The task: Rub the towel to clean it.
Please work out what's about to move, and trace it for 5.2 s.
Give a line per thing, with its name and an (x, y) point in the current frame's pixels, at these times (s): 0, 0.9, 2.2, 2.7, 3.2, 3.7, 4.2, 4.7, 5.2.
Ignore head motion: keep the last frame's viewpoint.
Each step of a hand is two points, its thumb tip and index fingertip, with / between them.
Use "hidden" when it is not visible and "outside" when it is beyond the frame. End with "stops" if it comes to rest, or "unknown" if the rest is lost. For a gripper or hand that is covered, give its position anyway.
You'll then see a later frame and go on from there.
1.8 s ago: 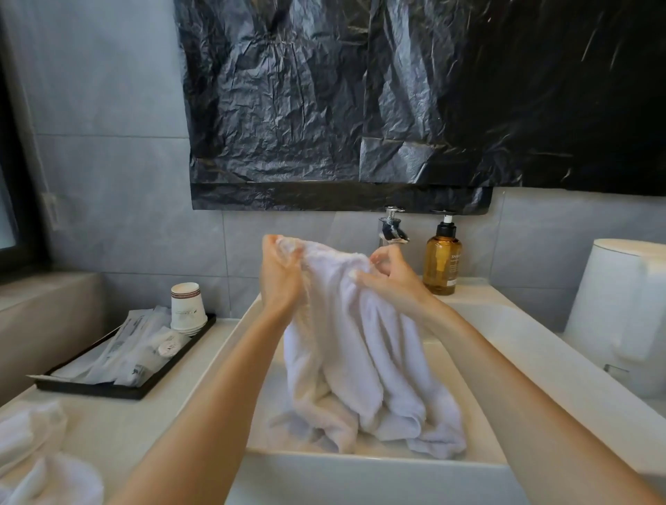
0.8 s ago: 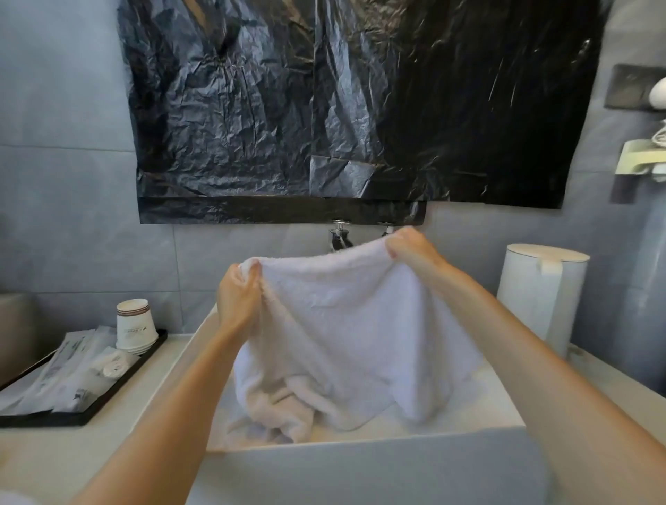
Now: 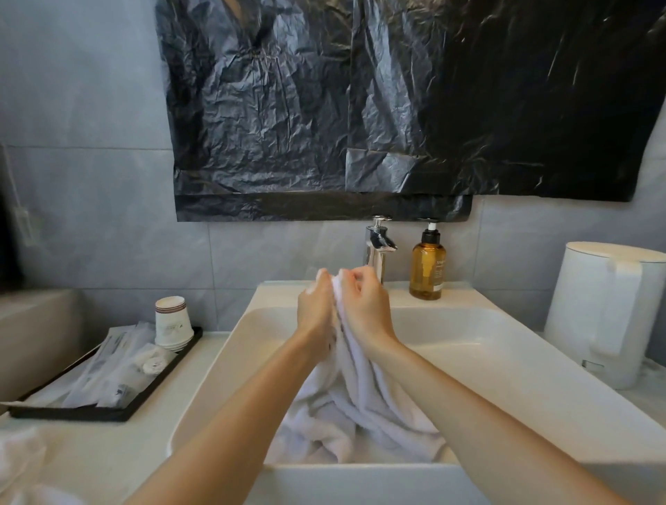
left hand: (328, 273)/(343, 291) (338, 269)/(350, 283) (319, 266)/(333, 283) (322, 269)/(330, 285) (318, 267)/(328, 285) (333, 268)/(346, 286) (330, 271)/(342, 287) (328, 268)/(340, 285) (323, 264)/(339, 280)
right hand: (350, 268)/(348, 278) (358, 264)/(353, 272) (341, 273)/(337, 281) (338, 274)/(336, 283) (334, 274)/(334, 285) (354, 267)/(351, 275) (351, 266)/(348, 276) (349, 269)/(344, 278) (341, 272)/(339, 281)

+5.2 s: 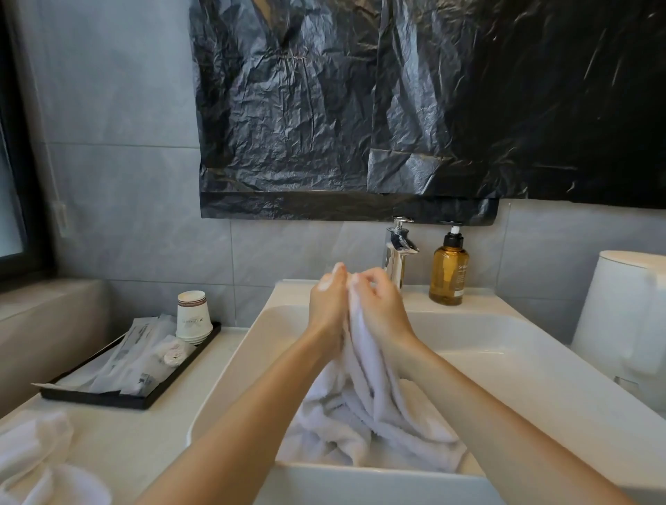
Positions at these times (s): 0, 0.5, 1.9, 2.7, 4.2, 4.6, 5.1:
left hand: (343, 264)/(359, 281) (338, 270)/(350, 287) (292, 248)/(307, 263) (350, 268)/(368, 287) (351, 270)/(363, 284) (351, 267)/(357, 282) (358, 269)/(368, 284)
right hand: (361, 272)/(359, 282) (352, 278)/(351, 290) (369, 317)/(377, 321) (367, 268)/(375, 277) (371, 259)/(369, 273) (357, 273)/(359, 285) (377, 261)/(373, 272)

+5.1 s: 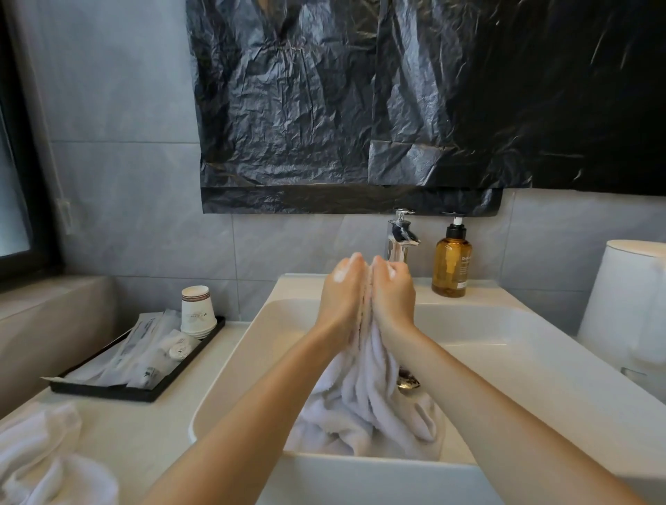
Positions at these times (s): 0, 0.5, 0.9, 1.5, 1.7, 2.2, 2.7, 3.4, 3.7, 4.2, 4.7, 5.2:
white towel: (364, 383) (361, 383) (366, 387) (366, 386) (359, 385) (362, 387) (368, 385) (361, 364) (374, 362) (354, 350) (369, 316) (370, 337)
left hand: (358, 260)/(368, 276) (346, 263)/(351, 277) (357, 268)/(371, 284) (359, 269)/(371, 284) (343, 267)/(350, 282) (354, 267)/(367, 284) (359, 266)/(377, 281) (330, 247)/(341, 265) (405, 285)/(398, 285) (316, 245)/(312, 256) (353, 248)/(331, 267) (318, 254)/(308, 261)
right hand: (378, 253)/(374, 264) (360, 261)/(358, 274) (376, 258)/(373, 269) (372, 258)/(372, 271) (354, 267)/(355, 281) (363, 265)/(366, 276) (377, 259)/(377, 270) (361, 247)/(355, 266) (403, 228)/(399, 254) (354, 326)/(369, 314) (459, 223)/(458, 234) (474, 241)/(471, 255)

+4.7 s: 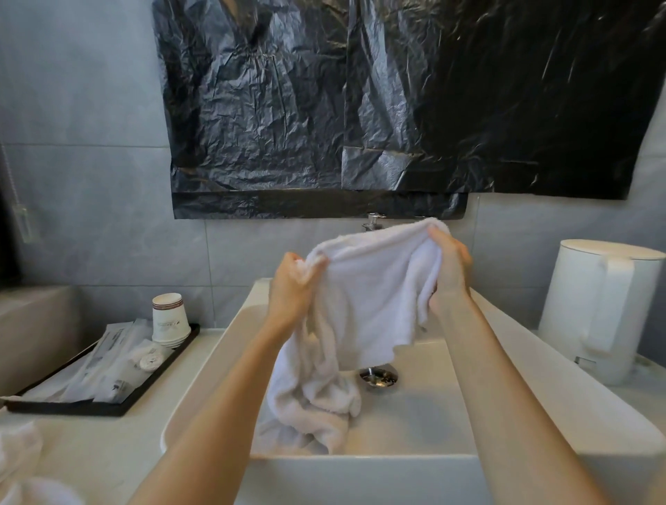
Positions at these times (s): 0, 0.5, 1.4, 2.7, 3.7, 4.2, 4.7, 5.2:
white towel: (343, 318) (344, 339) (329, 373) (322, 380) (327, 376) (323, 383) (332, 377) (325, 380)
left hand: (326, 252)/(305, 271) (292, 259)/(282, 266) (336, 260)/(342, 284) (313, 271)/(325, 290) (318, 265)/(334, 288) (322, 273)/(325, 290) (325, 269)/(343, 292) (313, 272)/(327, 289)
right hand: (426, 226)/(425, 237) (440, 244)/(437, 257) (349, 253)/(344, 277) (331, 268)/(330, 296) (334, 263)/(335, 289) (329, 272)/(333, 298) (344, 260)/(337, 285) (335, 265)/(329, 290)

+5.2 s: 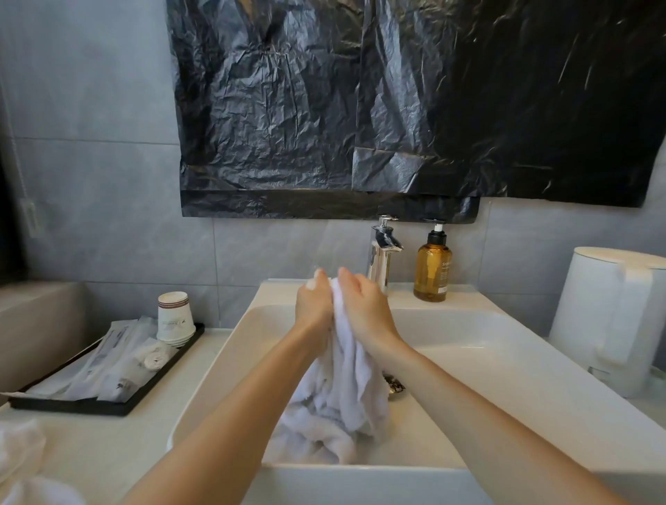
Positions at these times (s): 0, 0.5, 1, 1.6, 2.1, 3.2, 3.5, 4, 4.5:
left hand: (323, 274)/(338, 292) (331, 273)/(341, 291) (336, 271)/(356, 295) (340, 270)/(352, 289) (330, 269)/(346, 290) (325, 277)/(334, 297) (324, 270)/(337, 295) (333, 269)/(353, 294) (338, 249)/(347, 274)
right hand: (347, 268)/(340, 292) (347, 268)/(349, 298) (363, 262)/(353, 282) (364, 258)/(356, 286) (348, 265)/(351, 294) (327, 280)/(342, 311) (330, 278)/(343, 310) (360, 262)/(352, 288) (360, 286)/(367, 304)

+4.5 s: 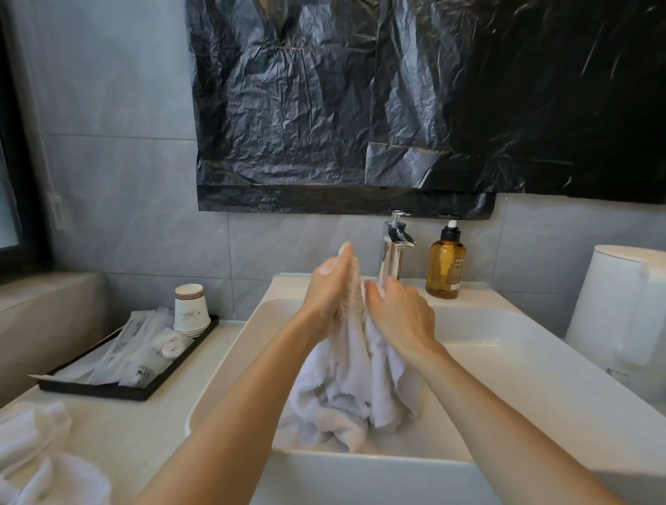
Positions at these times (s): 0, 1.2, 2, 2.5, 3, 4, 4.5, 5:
white towel: (351, 373) (359, 325) (362, 333) (342, 369) (350, 359) (348, 368) stops
left hand: (350, 243)/(359, 268) (299, 245)/(304, 254) (339, 247)/(334, 267) (346, 278)/(357, 280) (354, 256)/(350, 275) (334, 252)/(347, 283) (339, 264)/(345, 283) (338, 267)/(347, 285)
right hand: (372, 281)/(379, 299) (436, 227)/(438, 251) (455, 234)/(445, 253) (353, 263)/(353, 288) (377, 250)/(361, 274) (374, 257)/(366, 276) (367, 257)/(356, 282) (364, 266)/(357, 291)

